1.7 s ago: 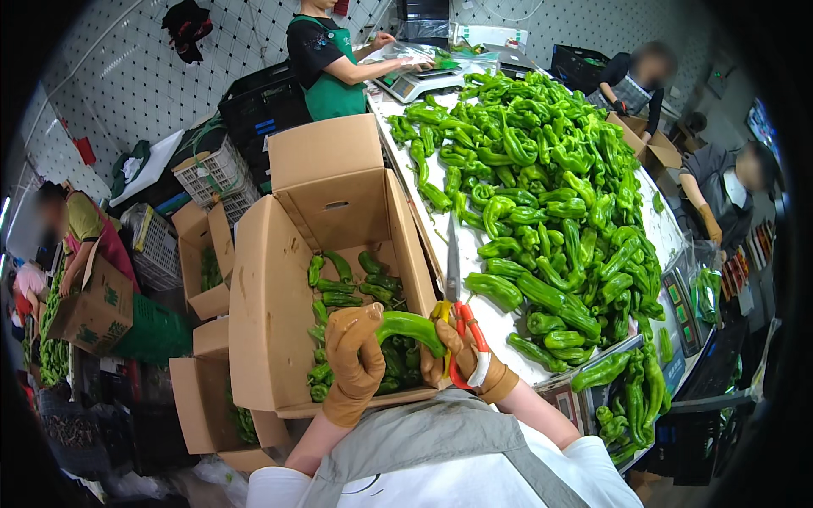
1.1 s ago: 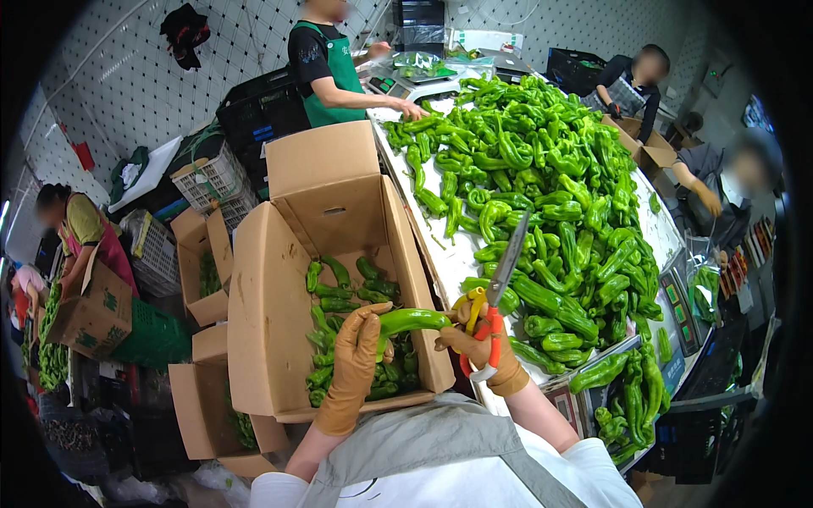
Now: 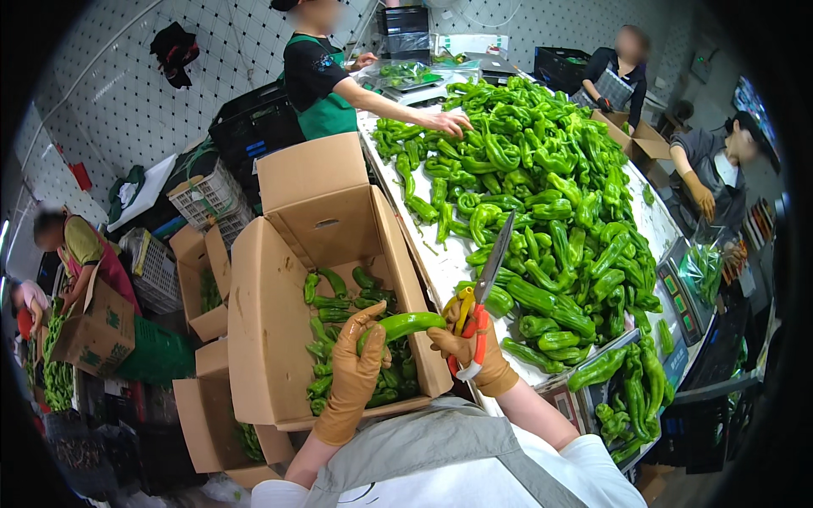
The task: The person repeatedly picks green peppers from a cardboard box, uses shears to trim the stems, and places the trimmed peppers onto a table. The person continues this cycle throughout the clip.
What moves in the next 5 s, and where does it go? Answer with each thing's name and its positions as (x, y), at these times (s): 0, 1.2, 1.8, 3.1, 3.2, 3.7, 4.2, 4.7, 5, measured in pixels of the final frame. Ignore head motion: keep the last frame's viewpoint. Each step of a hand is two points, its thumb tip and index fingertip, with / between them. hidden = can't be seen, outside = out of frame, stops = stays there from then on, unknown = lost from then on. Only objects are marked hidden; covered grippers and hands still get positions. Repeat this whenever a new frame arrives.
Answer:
shears with orange and yellow handles: (479, 301) (491, 298) (476, 317) (486, 306) (502, 296) (466, 309) (454, 332) (443, 327) (437, 321)
curved green pepper: (404, 324) (404, 349) (387, 343) (446, 331) (462, 304) hidden hidden hidden hidden
left hand: (381, 328)/(380, 306) (373, 335)/(376, 307) (406, 345)/(370, 305) (392, 319)/(385, 303) (387, 313)/(379, 293) (340, 307)/(331, 301) (350, 289)/(331, 285) (379, 359)/(378, 347) (350, 272)/(373, 275)
right hand: (435, 331)/(452, 319) (434, 336)/(455, 322) (427, 338)/(449, 324) (476, 332)/(475, 331) (488, 321)/(486, 320) (453, 331)/(456, 332) (437, 353)/(448, 342) (427, 350)/(437, 339) (426, 344)/(440, 338)

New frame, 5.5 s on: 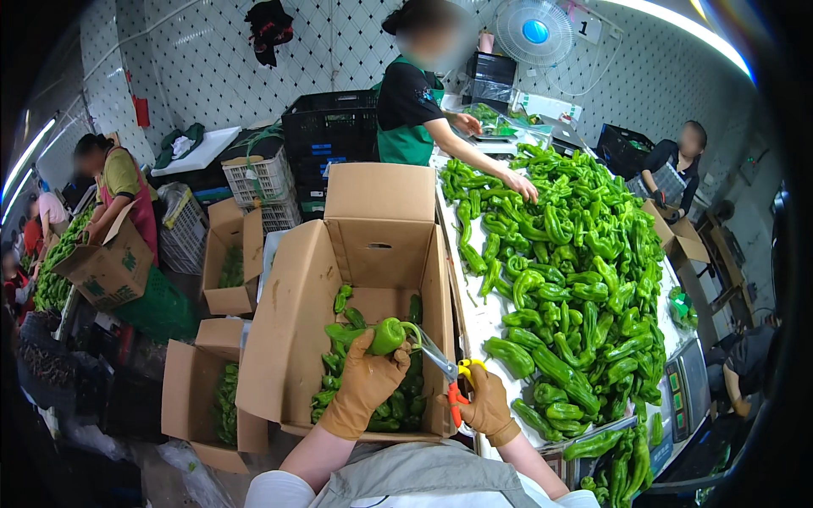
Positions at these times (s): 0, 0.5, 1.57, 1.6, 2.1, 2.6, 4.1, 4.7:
shears with orange and yellow handles: (452, 372) (452, 377) (507, 359) (508, 358) (503, 361) (578, 352) (470, 382) (454, 383)
long tapered green pepper: (368, 337) (365, 342) (421, 359) (423, 359) (422, 380) (615, 320) hidden hidden
stout green pepper: hidden hidden hidden hidden hidden hidden (396, 348) (384, 361)
left hand: (369, 331)/(391, 324) (375, 343)/(390, 332) (389, 341)/(402, 340) (383, 338)/(398, 338) (411, 350)/(408, 338) (352, 289)/(367, 296) (408, 371)/(412, 330) (378, 370)/(392, 343)
right hand: (438, 399)/(463, 374) (445, 405)/(472, 384) (456, 377)/(471, 370) (454, 377)/(471, 370) (460, 383)/(469, 374) (595, 346)/(578, 335) (454, 399)/(471, 385) (455, 404)/(481, 379)

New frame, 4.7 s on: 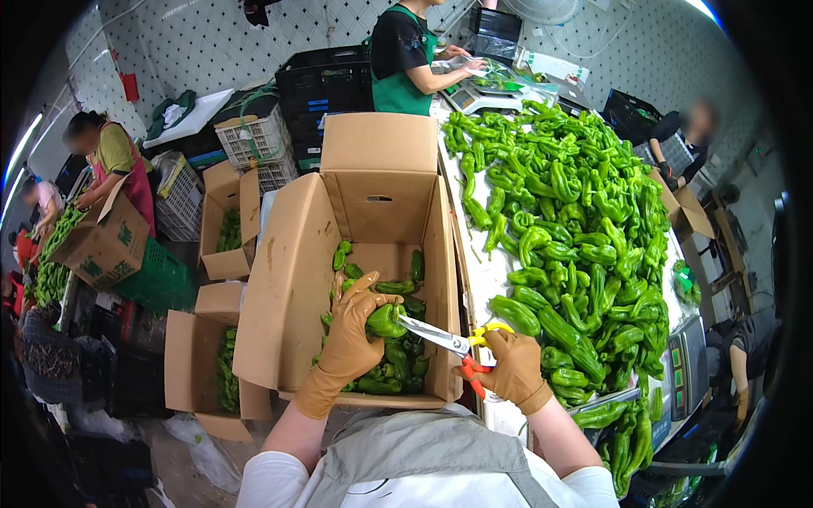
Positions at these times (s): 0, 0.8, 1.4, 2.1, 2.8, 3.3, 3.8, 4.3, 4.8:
shears with orange and yellow handles: (459, 344) (468, 344) (475, 336) (463, 319) (487, 307) (506, 310) (549, 307) (525, 312) (510, 323)
stout green pepper: (385, 320) (382, 342) (385, 338) (392, 337) (415, 326) (428, 332) (493, 317) hidden hidden
left hand: (379, 330)/(394, 301) (372, 356)/(396, 328) (378, 359)/(399, 323) (396, 373)/(409, 324) (407, 337)/(404, 312) (414, 331)/(417, 319) (402, 314)/(403, 300) (388, 360)/(402, 348) (402, 323)/(400, 323)
right hand: (460, 367)/(488, 341) (477, 361)/(501, 326) (463, 365)/(487, 354) (442, 340)/(444, 329) (458, 325)/(463, 323) (460, 334)/(470, 329) (526, 311)/(524, 313) (508, 322)/(496, 327) (484, 338)/(485, 344)

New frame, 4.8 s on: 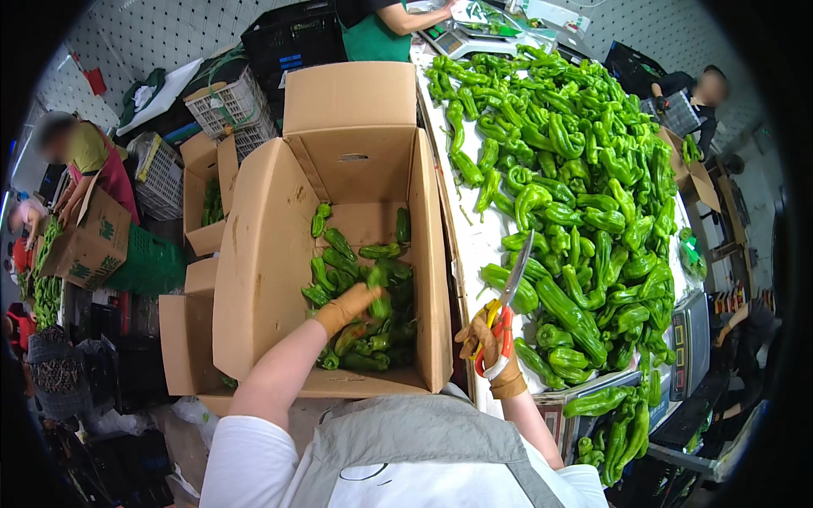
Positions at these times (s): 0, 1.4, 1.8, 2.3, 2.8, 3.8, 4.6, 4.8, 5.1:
shears with orange and yellow handles: (504, 301) (458, 323) (492, 319) (497, 312) (485, 319) (499, 324) (495, 323) (469, 323) (454, 333)
small green pepper: (379, 292) (169, 352) hidden hidden hidden hidden hidden hidden hidden
large wrinkled green pepper: hidden hidden hidden hidden hidden hidden (396, 269) (379, 299) (369, 312)
left hand: (387, 294)/(387, 293) (274, 313)/(285, 297) (391, 372)/(397, 355) (351, 303)/(356, 291) (364, 307)/(372, 295) (381, 341)/(372, 330) (399, 307)/(398, 296) (388, 332)/(391, 311) (371, 334)/(370, 319)
right hand: (475, 319)/(476, 324) (437, 346)/(464, 324) (464, 339)/(486, 327) (471, 329)/(491, 319) (463, 337)/(485, 325) (475, 338)/(497, 335) (473, 339)/(491, 331) (453, 350)/(478, 333) (446, 365)/(474, 334)

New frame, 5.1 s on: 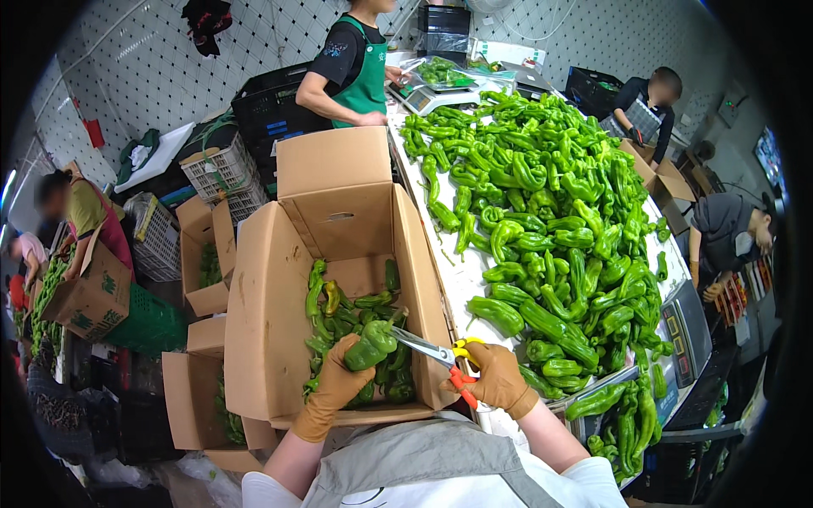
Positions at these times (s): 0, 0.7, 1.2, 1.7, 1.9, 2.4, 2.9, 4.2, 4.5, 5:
shears with orange and yellow handles: (447, 356) (449, 362) (456, 339) (490, 328) (494, 323) (494, 323) (448, 338) (459, 348) stops
large wrinkled green pepper: (370, 347) (366, 353) (371, 346) (402, 336) (403, 341) (403, 339) (370, 349) (328, 352) (335, 354) (338, 354)
left hand: (373, 367)/(371, 353) (360, 363)/(357, 349) (400, 365)/(403, 355) (388, 337)/(367, 306) (388, 338)/(361, 307) (392, 344)/(358, 319) (351, 341)/(349, 329) (318, 341)/(330, 331) (324, 345)/(338, 337) (329, 344)/(344, 341)
right hand: (444, 385)/(466, 355) (448, 386)/(476, 365) (429, 365)/(433, 362) (442, 347)/(458, 340) (452, 338)/(454, 338) (435, 353)/(459, 343) (420, 354)/(420, 359) (458, 361)/(464, 367) stops

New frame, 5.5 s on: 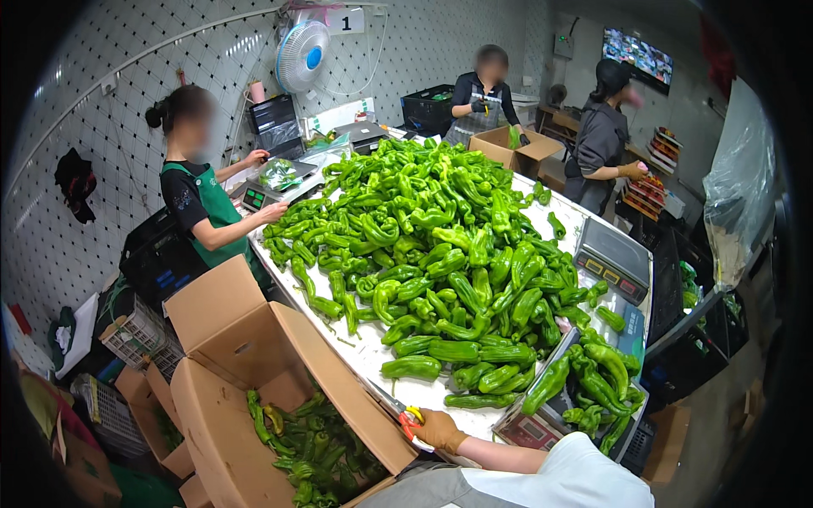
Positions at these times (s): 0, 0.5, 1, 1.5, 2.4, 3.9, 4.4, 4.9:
shears with orange and yellow handles: (399, 411) (398, 411) (400, 416) (397, 419) (418, 410) (385, 421) (394, 387) (398, 386)
large thick green pepper: hidden hidden hidden hidden hidden (316, 434) (334, 435) (340, 434)
left hand: outside/(176, 498) (317, 458)/(307, 448) (312, 483)/(299, 479) (314, 478)/(309, 466) (333, 466)/(326, 458) (311, 438)/(319, 429) (329, 440)/(315, 424) (311, 439)/(301, 422)
right hand: (403, 427)/(417, 419) (401, 427)/(415, 419) (403, 430)/(416, 420) (404, 434)/(418, 426) (420, 428)/(424, 417) (389, 445)/(402, 421) (374, 415)/(375, 416) (381, 416)/(383, 415)

